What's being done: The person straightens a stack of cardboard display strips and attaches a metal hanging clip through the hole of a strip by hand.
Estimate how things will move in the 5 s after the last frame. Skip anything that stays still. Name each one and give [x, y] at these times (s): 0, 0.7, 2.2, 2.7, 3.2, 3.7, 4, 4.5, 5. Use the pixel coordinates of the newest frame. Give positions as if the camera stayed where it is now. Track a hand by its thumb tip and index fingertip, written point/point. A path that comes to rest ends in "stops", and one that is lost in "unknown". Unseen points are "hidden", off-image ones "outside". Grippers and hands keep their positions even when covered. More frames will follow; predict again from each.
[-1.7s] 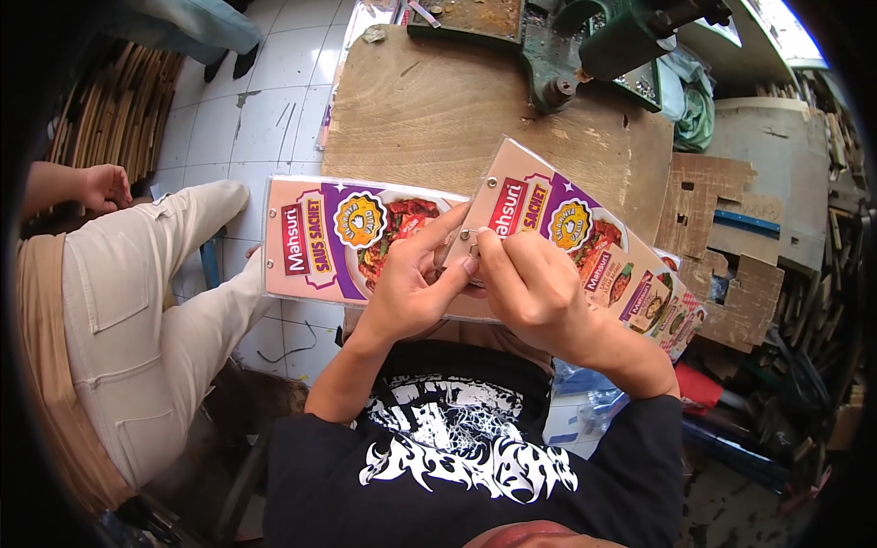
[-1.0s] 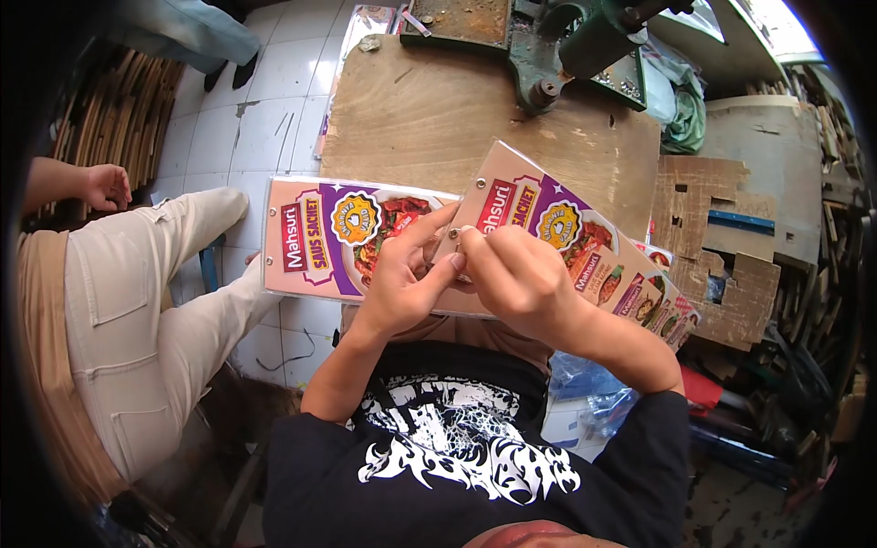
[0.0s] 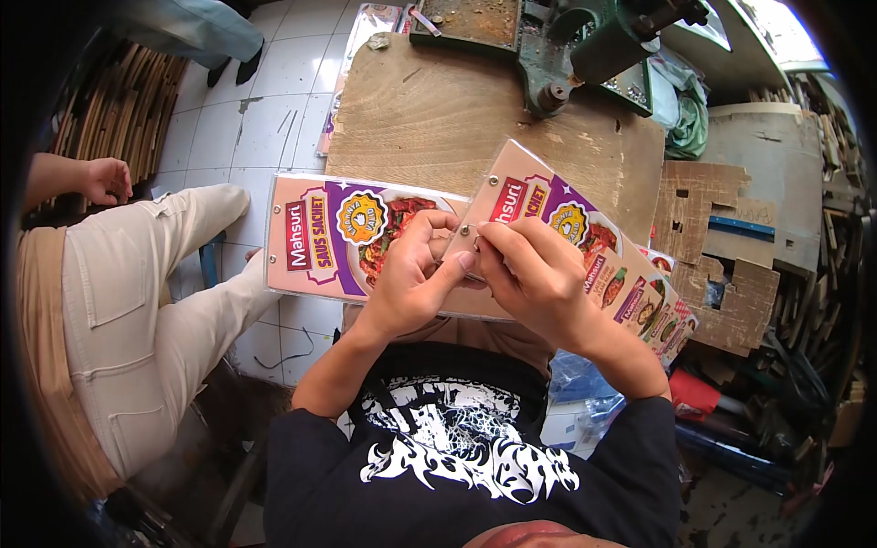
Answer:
printed display strip with grey back: [580, 251] [582, 248] [580, 260] [616, 281] [601, 289] [561, 270] [555, 251] [546, 232] [547, 230]
metal wire hanging clip: [476, 238] [476, 240] [634, 217] [680, 254] [636, 335] [593, 302] [567, 275] [477, 256] [461, 249]
left hand: [468, 256]/[464, 229] [468, 261]/[474, 220] [458, 252]/[457, 233] [475, 253]/[465, 220] [427, 279]/[453, 171] [437, 289]/[426, 187] [426, 268]/[425, 205] [435, 266]/[426, 201] [440, 261]/[427, 207]
right hand: [487, 247]/[489, 230] [486, 250]/[487, 231] [627, 217]/[630, 210] [681, 255]/[690, 244] [626, 329]/[627, 350] [571, 297]/[589, 285] [545, 277]/[560, 258] [485, 270]/[485, 247] [470, 261]/[470, 242]

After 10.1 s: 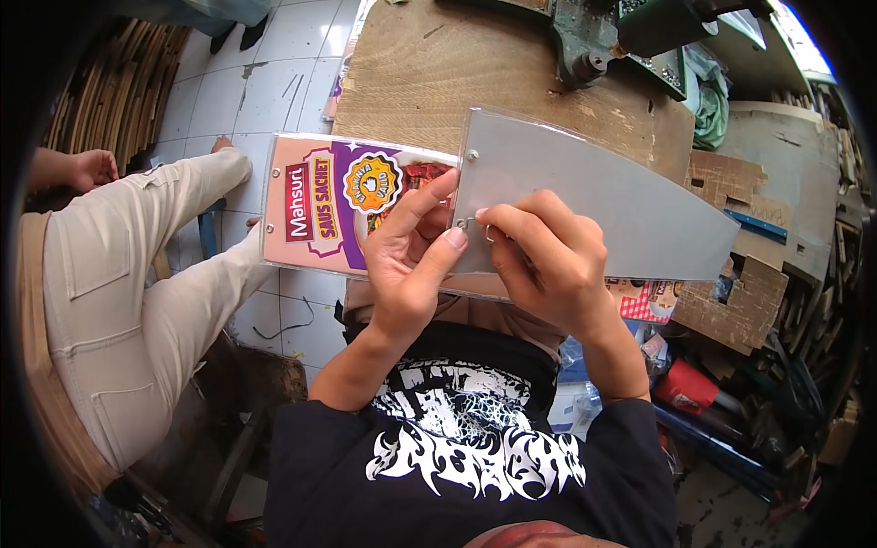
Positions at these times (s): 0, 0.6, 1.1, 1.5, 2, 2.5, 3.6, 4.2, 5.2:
printed display strip with grey back: [589, 207] [589, 207] [588, 208] [589, 208] [591, 209] [593, 210] [596, 204] [593, 208] [599, 225]
metal wire hanging clip: [486, 229] [484, 226] [485, 231] [494, 240] [484, 230] [486, 233] [531, 185] [621, 192] [657, 258]
left hand: [460, 235]/[450, 174] [458, 237]/[450, 177] [455, 241]/[449, 179] [458, 239]/[450, 178] [459, 241]/[450, 179] [458, 241]/[453, 181] [439, 191]/[437, 197] [567, 355]/[585, 342] [482, 203]/[469, 141]
right hand: [494, 231]/[492, 216] [492, 229]/[492, 216] [494, 235]/[492, 221] [499, 245]/[494, 231] [490, 235]/[491, 219] [498, 235]/[490, 222] [528, 196]/[526, 183] [614, 200]/[612, 184] [638, 264]/[647, 248]

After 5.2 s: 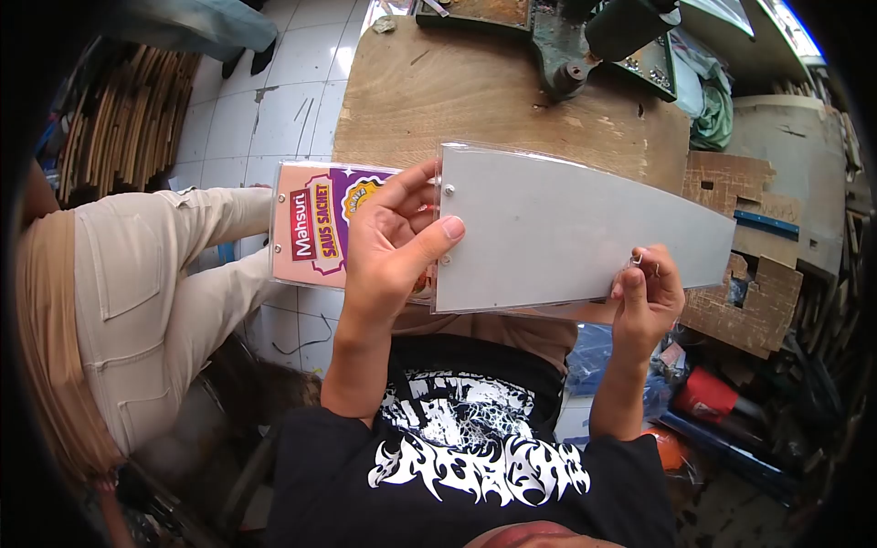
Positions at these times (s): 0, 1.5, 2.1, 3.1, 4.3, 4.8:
printed display strip with grey back: [575, 233] [561, 248] [579, 260] [582, 253] [576, 248] [583, 253]
metal wire hanging clip: [644, 263] [466, 254] [454, 260] [459, 237] [516, 212] [510, 229]
left hand: [456, 219]/[446, 162] [453, 272]/[446, 217] [437, 259]/[449, 220] [430, 241]/[442, 207] [447, 225]/[445, 214] [446, 230]/[442, 218]
right hand: [624, 270]/[634, 253] [470, 252]/[472, 227] [485, 252]/[479, 232] [442, 234]/[473, 218] [519, 226]/[509, 201] [522, 245]/[510, 216]

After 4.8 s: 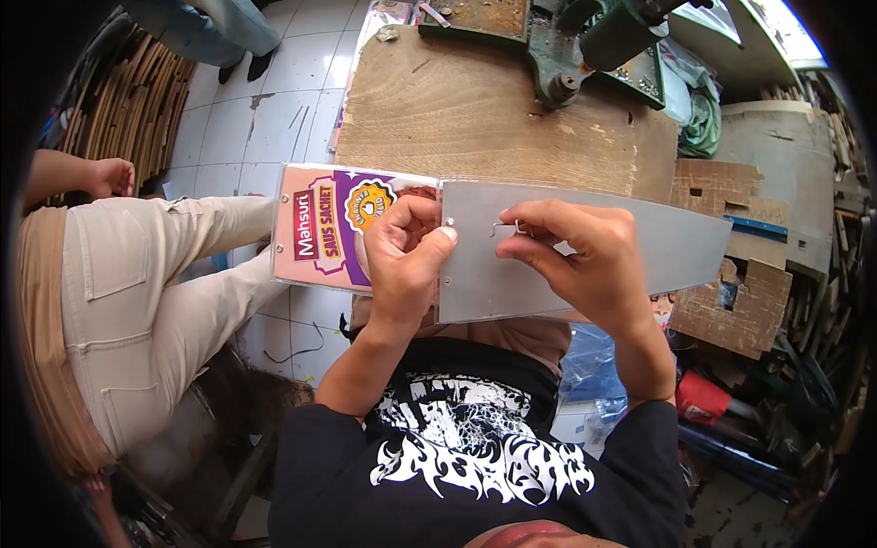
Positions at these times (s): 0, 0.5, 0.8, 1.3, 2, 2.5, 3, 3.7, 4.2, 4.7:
metal wire hanging clip: [510, 227] [496, 214] [483, 209] [480, 216] [574, 168] [478, 218] [473, 217] [476, 215] [481, 214] [468, 211]
right hand: [521, 242]/[510, 215] [515, 223]/[502, 197] [499, 226]/[486, 200] [498, 228]/[484, 204] [558, 191]/[566, 155] [491, 236]/[486, 213] [485, 233]/[481, 214] [487, 222]/[485, 212] [496, 216]/[498, 208] [480, 226]/[481, 207]

